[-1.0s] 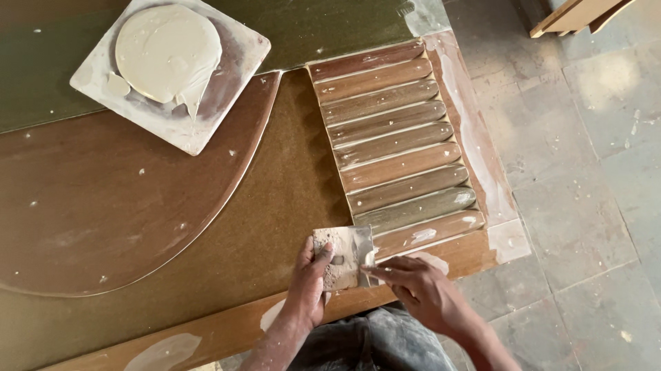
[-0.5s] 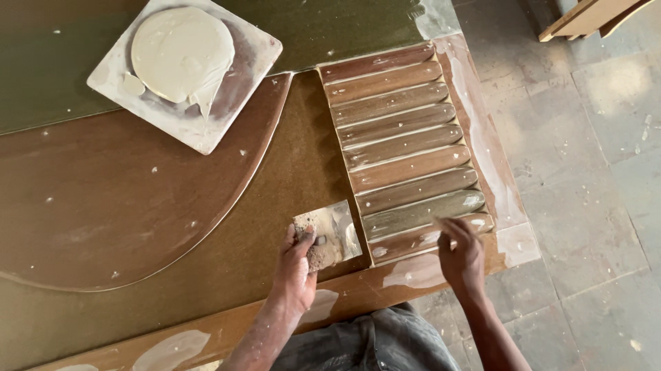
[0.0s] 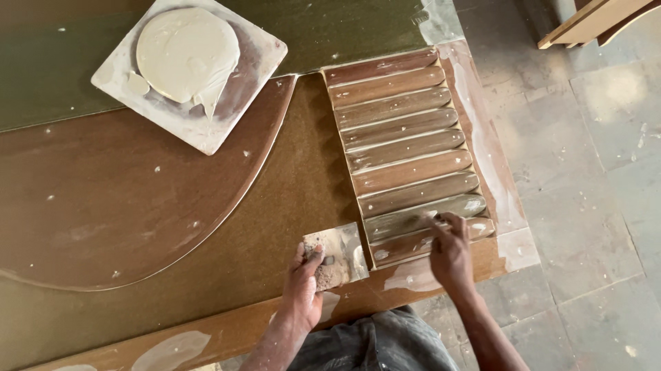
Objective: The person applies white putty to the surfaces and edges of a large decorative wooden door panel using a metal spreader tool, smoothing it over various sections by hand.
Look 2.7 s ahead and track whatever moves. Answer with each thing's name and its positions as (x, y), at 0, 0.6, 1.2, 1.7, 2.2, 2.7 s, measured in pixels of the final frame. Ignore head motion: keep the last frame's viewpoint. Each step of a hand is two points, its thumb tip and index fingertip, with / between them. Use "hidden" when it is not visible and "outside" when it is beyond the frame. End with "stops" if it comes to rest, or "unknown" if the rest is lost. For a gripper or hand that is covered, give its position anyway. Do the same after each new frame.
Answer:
putty-stained metal spreader: (336, 257) (331, 256) (328, 262) (328, 254) (336, 247) (350, 244)
left hand: (319, 248)/(322, 241) (315, 248)/(317, 243) (311, 253)/(315, 249) (313, 244)/(315, 240) (322, 236)/(321, 232) (334, 235)/(335, 229)
right hand: (443, 237)/(430, 213) (426, 243)/(414, 226) (397, 254)/(374, 232) (400, 250)/(383, 235) (477, 203)/(471, 178) (477, 208)/(475, 180)

